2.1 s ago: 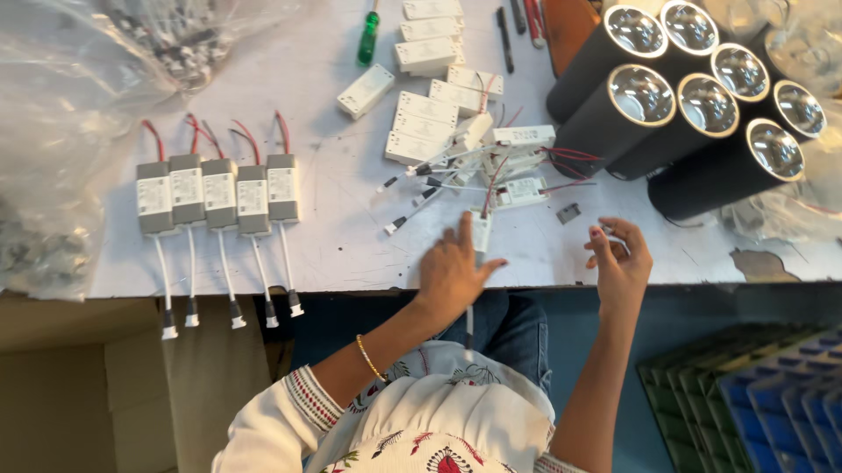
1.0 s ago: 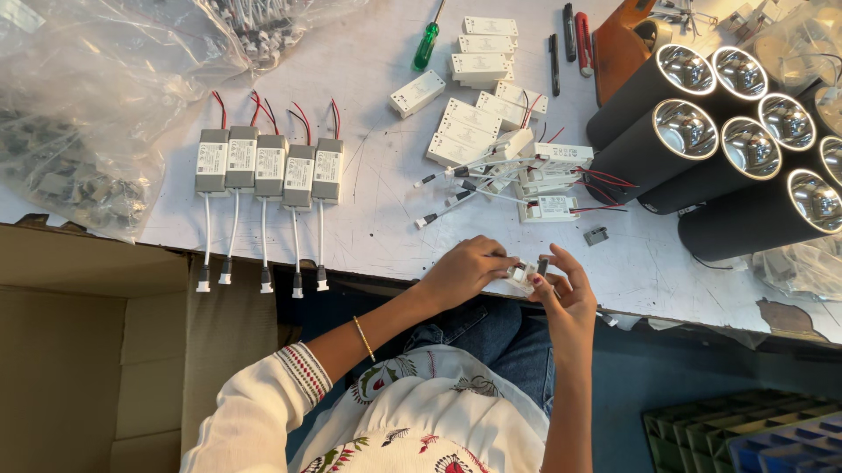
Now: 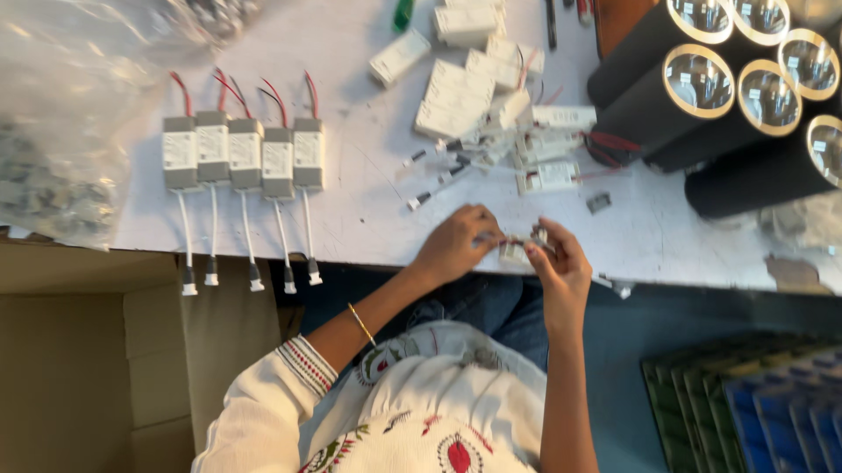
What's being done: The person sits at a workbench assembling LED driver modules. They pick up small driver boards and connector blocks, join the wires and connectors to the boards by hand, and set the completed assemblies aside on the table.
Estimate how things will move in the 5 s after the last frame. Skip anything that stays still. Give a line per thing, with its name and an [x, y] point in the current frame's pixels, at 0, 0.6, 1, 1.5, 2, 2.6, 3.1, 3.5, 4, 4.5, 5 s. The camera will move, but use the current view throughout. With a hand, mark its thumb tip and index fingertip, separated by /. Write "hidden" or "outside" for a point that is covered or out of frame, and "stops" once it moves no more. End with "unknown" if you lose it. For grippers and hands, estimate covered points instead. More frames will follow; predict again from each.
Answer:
white LED driver with wires: [518, 252] [519, 247] [520, 240] [522, 231] [532, 231] [532, 236] [530, 237] [530, 235] [495, 199] [208, 138] [193, 133]
small grey end cap: [539, 236] [517, 240] [516, 238] [519, 230] [526, 233] [524, 242] [521, 243] [522, 241] [521, 179] [206, 110] [191, 101]
left hand: [499, 244]/[498, 239] [500, 239]/[496, 237] [501, 239]/[495, 235] [506, 231]/[500, 225] [514, 241]/[513, 220] [519, 247]/[518, 222] [516, 245]/[513, 228] [523, 238]/[517, 207] [479, 244]/[463, 194] [239, 161]/[191, 151] [397, 189]/[369, 140]
right hand: [530, 249]/[545, 222] [510, 260]/[511, 226] [511, 257]/[514, 226] [514, 246]/[520, 219] [514, 245]/[531, 214] [514, 247]/[529, 226] [512, 250]/[523, 230] [512, 245]/[529, 226] [533, 194]/[511, 199] [543, 204]/[537, 196] [567, 201]/[571, 163]

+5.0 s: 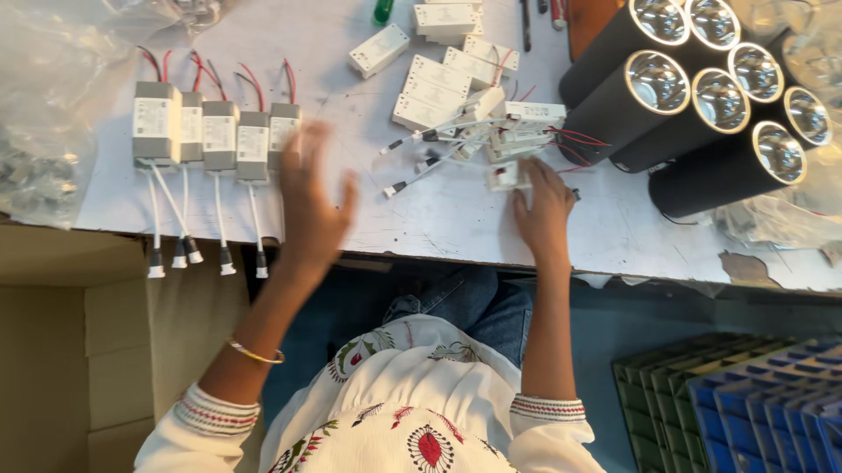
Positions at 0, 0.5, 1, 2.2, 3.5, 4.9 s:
white LED driver with wires: [510, 175] [474, 226] [479, 225] [470, 223] [470, 216] [450, 225]
small grey end cap: [574, 196] [565, 199] [519, 182] [472, 223] [467, 216] [440, 229]
left hand: [351, 176]/[322, 125] [435, 215]/[436, 207] [439, 216]/[438, 210] [433, 213]/[434, 208] [435, 214]/[434, 208] [441, 214]/[438, 206]
right hand: [519, 196]/[523, 159] [552, 210]/[562, 194] [503, 193]/[516, 164] [473, 220]/[466, 208] [451, 232]/[462, 205] [430, 235]/[438, 211]

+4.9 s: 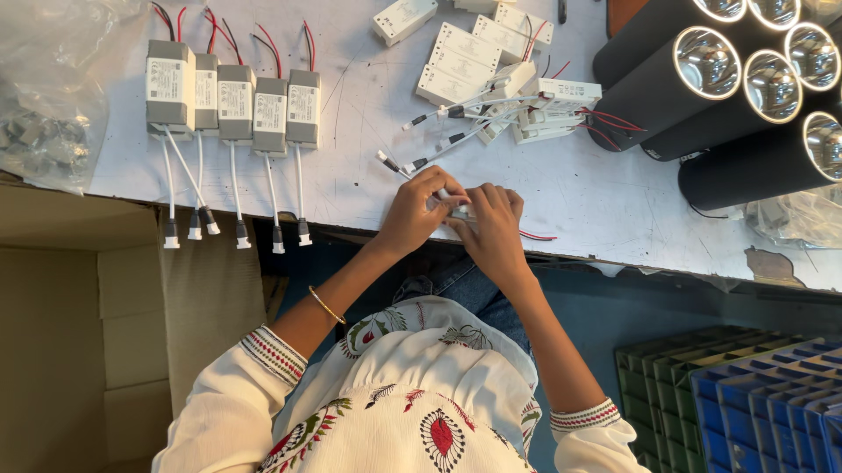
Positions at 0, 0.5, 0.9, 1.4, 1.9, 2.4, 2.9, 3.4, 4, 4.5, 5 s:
white LED driver with wires: [472, 213] [473, 208] [464, 213] [511, 203] [513, 198] [505, 202] [506, 202] [511, 204] stops
small grey end cap: [460, 215] [463, 211] [454, 216] [498, 205] [537, 192] [528, 200] [527, 199] [532, 201] [539, 200] stops
clear plastic bag: [793, 218] [793, 218] [793, 218] [793, 218] [793, 218] outside outside [841, 196] [839, 196] outside outside
left hand: [466, 202]/[464, 193] [465, 216]/[458, 193] [460, 216]/[450, 197] [457, 211]/[438, 159] [466, 209]/[473, 199] [461, 200]/[462, 199] [466, 200]/[465, 196] [470, 201]/[469, 198] stops
right hand: [453, 222]/[463, 199] [461, 221]/[466, 195] [448, 222]/[460, 202] [482, 213]/[505, 187] [542, 190]/[535, 199] outside [811, 213]/[802, 198] [789, 202]/[808, 182] [793, 200]/[803, 175] [838, 182]/[828, 175] outside

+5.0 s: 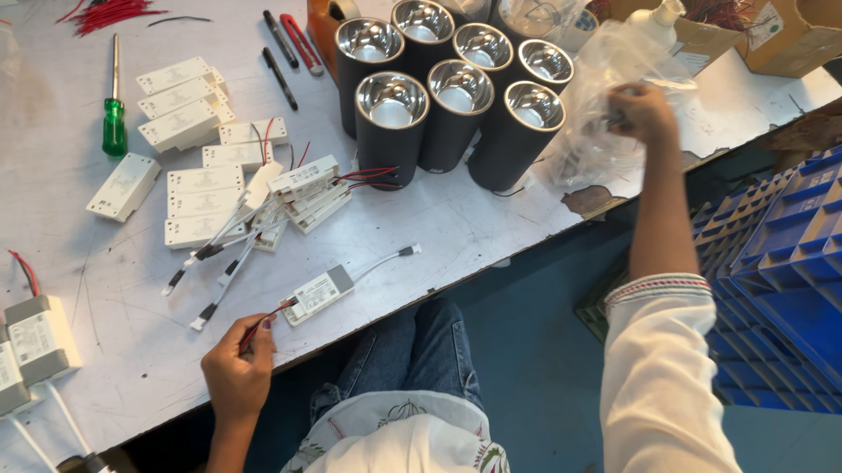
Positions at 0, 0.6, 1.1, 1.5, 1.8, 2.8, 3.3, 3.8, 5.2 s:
white LED driver with wires: [318, 294] [270, 311] [242, 327] [231, 336] [176, 353] [202, 344] [203, 341] [187, 339] [210, 323]
small grey end cap: [341, 279] [290, 294] [259, 310] [249, 319] [193, 341] hidden hidden hidden hidden
small grey end cap: hidden hidden hidden [397, 216] [325, 272] [232, 325] [210, 336] [212, 331] [228, 318]
handful of grey end caps: [621, 113] [462, 184] [414, 198] [406, 195] stops
clear plastic bag: [612, 105] [573, 154] stops
left hand: [267, 324]/[270, 318] [244, 333]/[249, 328] [235, 343]/[242, 339] [217, 347]/[223, 342] [201, 356]/[191, 332] [231, 334]/[227, 321] [231, 333]/[231, 327] [179, 309]/[182, 290] [199, 179]/[182, 159]
right hand: [601, 87]/[604, 85] [443, 194]/[444, 184] [416, 167]/[431, 166] [401, 194]/[389, 187] [315, 243]/[305, 235] [253, 339]/[236, 306] [243, 348]/[211, 318] [234, 349]/[218, 315] [251, 335]/[231, 303]

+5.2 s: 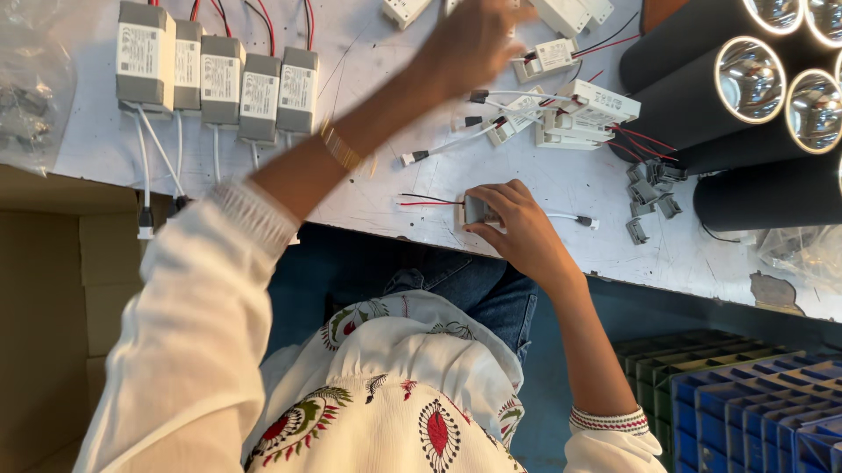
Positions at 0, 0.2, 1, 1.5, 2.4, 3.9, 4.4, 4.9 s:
white LED driver with wires: [484, 213] [484, 206] [467, 189] [468, 216] [458, 212] [187, 74] stops
white LED driver with wires: [604, 101] [604, 101] [604, 101] [604, 101] [604, 101] [604, 101] [595, 108] [479, 221]
small grey end cap: hidden hidden hidden hidden [489, 217] [183, 37] stops
small grey end cap: [475, 209] [475, 204] [461, 190] [460, 216] [427, 219] [187, 106] stops
small grey end cap: [635, 231] [635, 231] [635, 231] [635, 231] [635, 231] [635, 231] [635, 231] [626, 287]
left hand: [528, 67]/[534, 40] [467, 179]/[465, 171] [442, 199]/[438, 193] [459, 226]/[456, 198] [431, 218]/[417, 204] [421, 164]/[417, 124] [584, 117]/[588, 88] [479, 218]/[476, 199]
right hand: [468, 228]/[468, 191] [472, 225]/[469, 188] [463, 216]/[470, 182] [455, 233]/[470, 201] [466, 240]/[497, 206] [540, 199]/[549, 186] [547, 201]/[547, 193] [600, 226]/[637, 248]

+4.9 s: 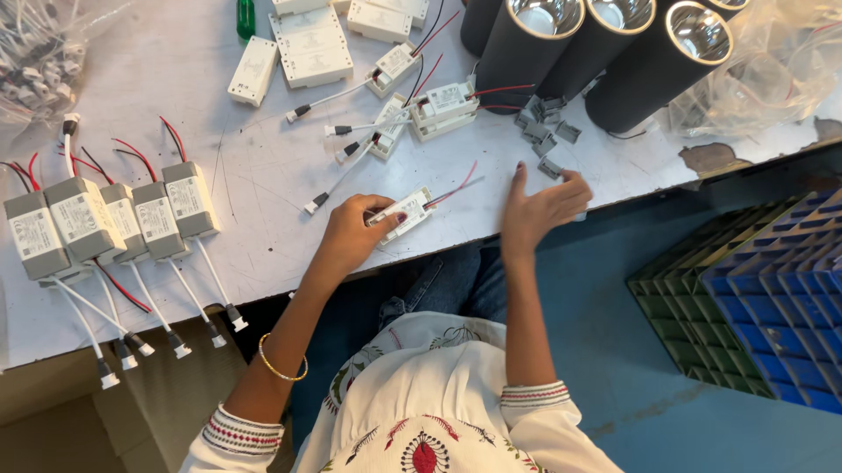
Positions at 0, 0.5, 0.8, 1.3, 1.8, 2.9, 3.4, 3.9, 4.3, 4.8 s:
white LED driver with wires: [401, 215] [419, 207] [417, 209] [403, 211] [398, 210] [385, 205] [396, 216] [404, 203] [421, 221] [392, 227]
small grey end cap: [576, 210] [567, 170] [539, 156] [434, 187] [398, 208] [393, 210] [395, 221] [410, 203] [454, 203] [425, 226]
left hand: [405, 214]/[397, 200] [421, 232]/[408, 188] [410, 230]/[399, 194] [375, 221]/[371, 217] [373, 220]/[369, 215] [382, 215]/[362, 189] [388, 230]/[380, 210] [379, 226]/[358, 196] [417, 256]/[398, 221] [369, 239]/[365, 221]
right hand: [519, 168]/[560, 171] [549, 163]/[579, 157] [515, 169]/[534, 146] [418, 211]/[416, 175] [388, 232]/[375, 200] [389, 223]/[382, 198] [389, 234]/[395, 211] [401, 217]/[407, 196] [457, 211]/[438, 186] [449, 234]/[452, 219]

